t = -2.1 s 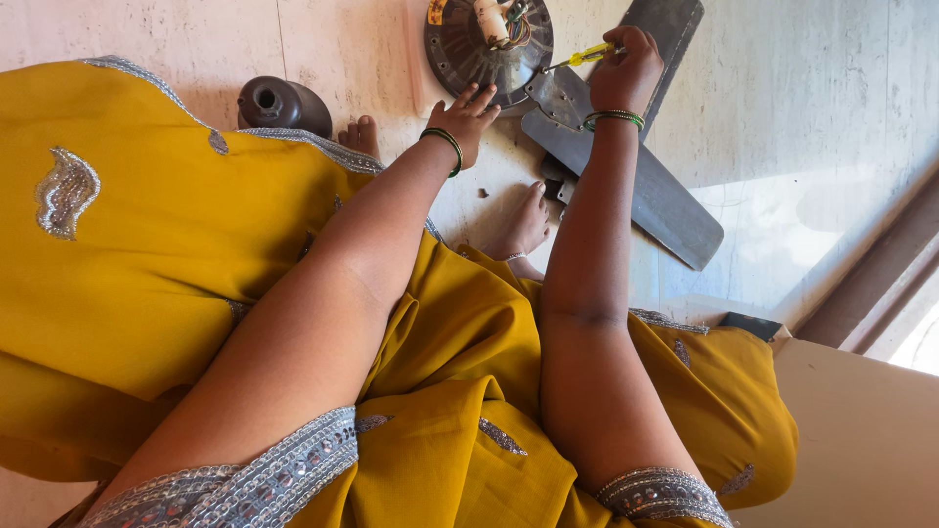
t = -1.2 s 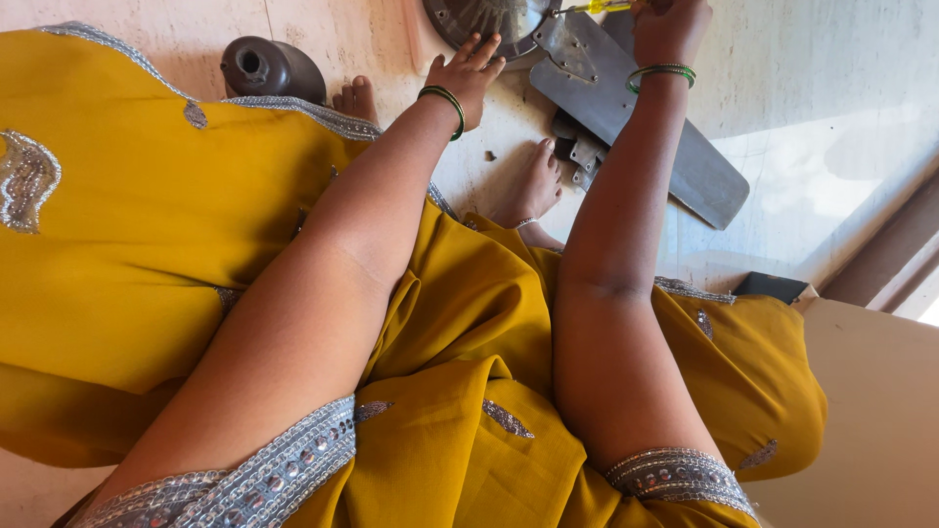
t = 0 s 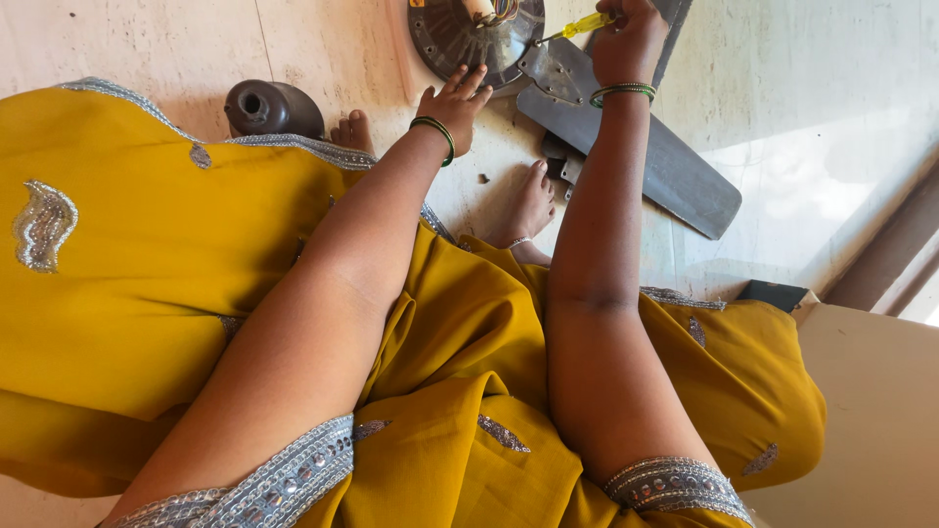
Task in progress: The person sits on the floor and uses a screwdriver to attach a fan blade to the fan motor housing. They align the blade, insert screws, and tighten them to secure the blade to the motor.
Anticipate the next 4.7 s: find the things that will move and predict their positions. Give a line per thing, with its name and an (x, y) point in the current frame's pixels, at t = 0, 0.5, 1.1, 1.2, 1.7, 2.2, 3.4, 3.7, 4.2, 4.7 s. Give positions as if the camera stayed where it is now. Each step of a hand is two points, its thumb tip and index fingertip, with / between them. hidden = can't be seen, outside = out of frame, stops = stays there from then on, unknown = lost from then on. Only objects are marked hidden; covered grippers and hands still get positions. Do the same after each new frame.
yellow-handled screwdriver: (577, 28) (579, 25) (580, 23) (594, 25) (564, 120) hidden hidden hidden hidden hidden
right hand: (610, 21)/(605, 6) (612, 18)/(614, 2) (623, 6)/outside (642, 3)/outside (568, 35)/(569, 41) (538, 36)/(550, 40) (548, 42)/(543, 34) (548, 33)/(555, 32) (552, 39)/(549, 28) (555, 37)/(550, 29)

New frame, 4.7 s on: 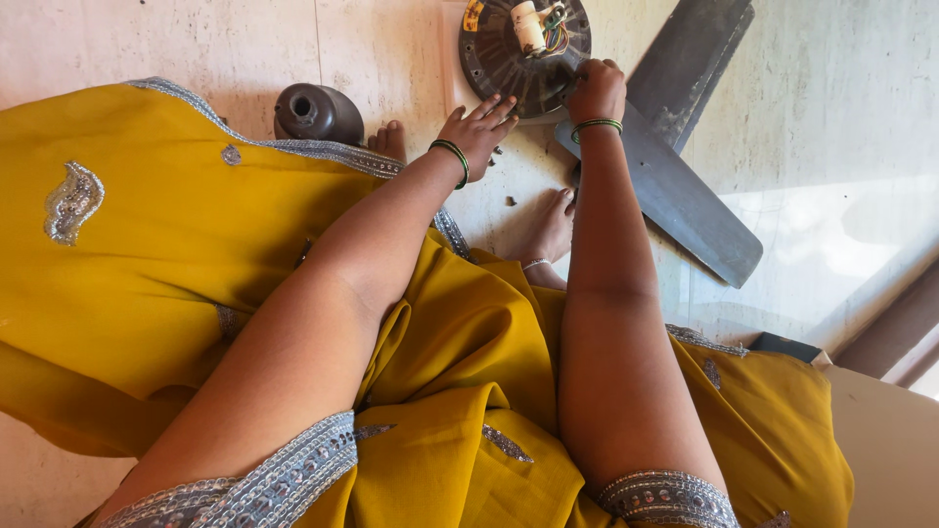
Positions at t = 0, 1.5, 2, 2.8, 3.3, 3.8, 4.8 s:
right hand: (583, 83)/(579, 76) (574, 86)/(580, 82) (576, 83)/(574, 78) (572, 83)/(576, 81) (573, 78)/(580, 76) (569, 90)/(569, 84) (526, 108)/(530, 107)

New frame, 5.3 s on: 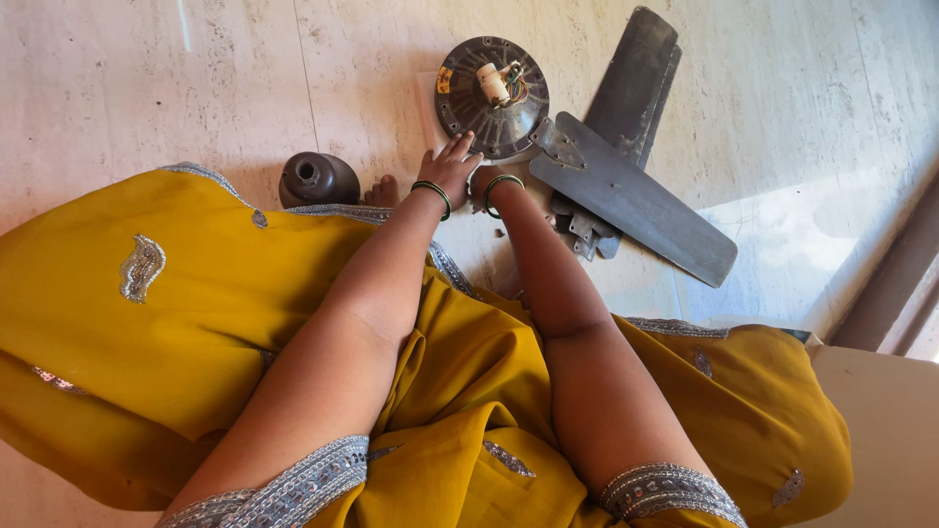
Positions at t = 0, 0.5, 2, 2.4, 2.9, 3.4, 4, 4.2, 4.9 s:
yellow-handled screwdriver: hidden hidden (588, 216) (623, 194) (602, 187) (596, 209) (621, 223) (616, 226) (576, 236)
dark grey fan blade: (638, 204) (638, 204) (648, 186) (711, 109) (577, 93) (548, 60) (613, 84) (633, 81) (601, 121)
left hand: (459, 184)/(479, 155) (461, 181)/(478, 154) (463, 170)/(469, 139) (459, 90)/(442, 72) (520, 148)/(519, 139) (506, 128)/(503, 106) (517, 144)/(509, 131) (508, 153)/(497, 142) (492, 171)/(482, 159)
right hand: (476, 208)/(482, 205) (501, 190)/(509, 196) (621, 181)/(622, 184) (662, 147)/(671, 145) (608, 133)/(613, 128) (577, 147)/(576, 157) (613, 165)/(619, 165) (616, 168)/(625, 172) (583, 178)/(588, 187)

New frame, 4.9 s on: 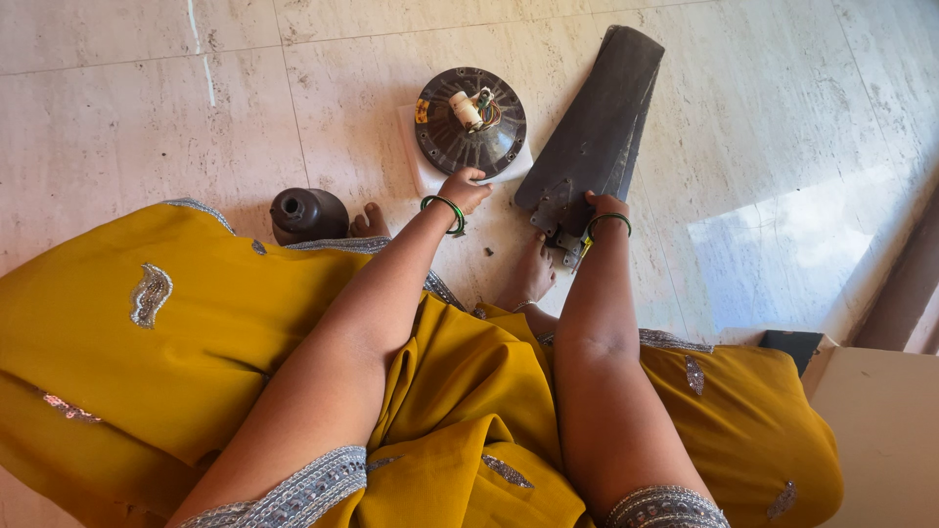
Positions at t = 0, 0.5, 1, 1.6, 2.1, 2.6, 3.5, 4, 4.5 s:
yellow-handled screwdriver: (584, 245) (588, 241) (591, 236) (593, 235) (594, 233) (593, 243) hidden hidden (620, 220)
dark grey fan blade: (625, 144) (625, 144) (644, 129) (656, 115) (656, 119) (646, 128) (643, 136) (640, 135) (642, 123)
right hand: (586, 187)/(592, 196) (587, 188)/(617, 193) (584, 179)/(596, 182) (598, 178)/(599, 164) (598, 179)/(601, 169) (589, 191)/(600, 197) (607, 193)/(618, 195) (583, 194)/(602, 208) (607, 179)/(619, 178)

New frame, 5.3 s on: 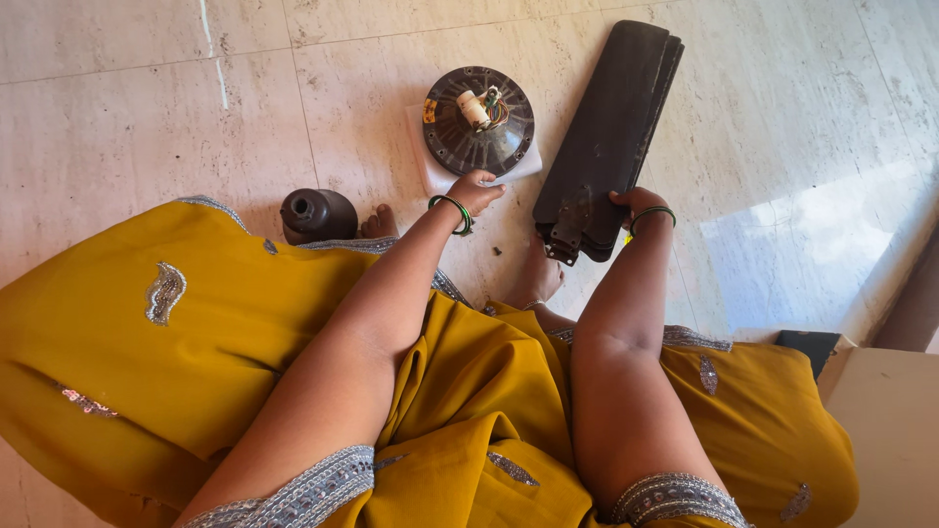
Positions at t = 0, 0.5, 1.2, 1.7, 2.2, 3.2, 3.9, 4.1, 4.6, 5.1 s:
dark grey fan blade: (605, 129) (606, 92) (557, 76) (548, 90) (593, 101) (596, 126) (591, 124) (591, 124) (603, 115) (601, 103)
dark grey fan blade: (634, 135) (648, 96) (610, 81) (623, 92) (634, 100) (627, 131) hidden hidden hidden (598, 97)
dark grey fan blade: (647, 138) (658, 99) (613, 85) hidden hidden hidden hidden hidden hidden (597, 221)
left hand: (506, 189)/(494, 180) (516, 173)/(506, 173) (534, 155)/(527, 113) (556, 165)/(536, 128) (573, 196)/(543, 151) (554, 221)/(531, 189) (548, 233)/(525, 199) (547, 236)/(524, 201) (550, 231)/(523, 193) (534, 189)/(510, 182)
right hand: (611, 194)/(620, 201) (634, 168)/(631, 161) (589, 152)/(585, 126) (574, 148)/(569, 133) (615, 158)/(611, 147) (596, 174)/(602, 188) (584, 203)/(596, 218) (578, 210)/(593, 226) (599, 194)/(610, 209) (626, 167)/(642, 180)

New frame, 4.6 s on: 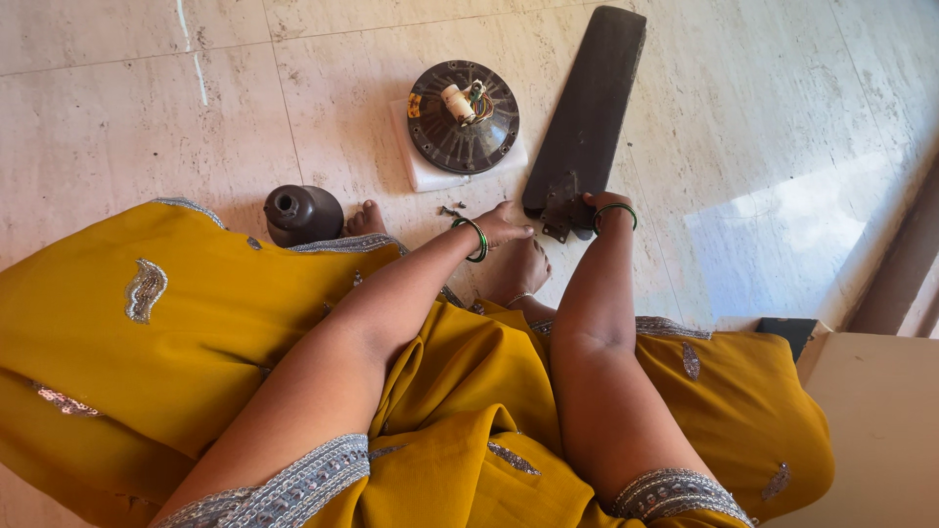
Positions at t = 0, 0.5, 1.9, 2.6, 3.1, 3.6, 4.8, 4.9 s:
yellow-handled screwdriver: hidden (610, 229) (562, 225) (573, 219) (568, 226) (573, 234) (598, 202) (602, 196)
dark grey fan blade: (587, 117) (586, 105) (586, 137) (643, 176) (633, 184) (632, 186) (627, 193) (628, 194)
round fan motor housing: (462, 116) (462, 116) (462, 116) (466, 118) (468, 119) (470, 118) (480, 165) (483, 170)
left hand: (538, 231)/(510, 194) (522, 190)/(497, 183) (507, 142)/(510, 143) (445, 157)/(423, 143) (446, 160)/(428, 143) (447, 157)/(426, 144) (446, 162)/(442, 159) (443, 161)/(440, 160)
right hand: (584, 194)/(595, 209) (610, 168)/(626, 180) (590, 163)/(589, 174) (612, 165)/(611, 179) (599, 175)/(600, 187) (594, 183)/(594, 195) (588, 179)/(585, 173) (586, 182)/(581, 177)

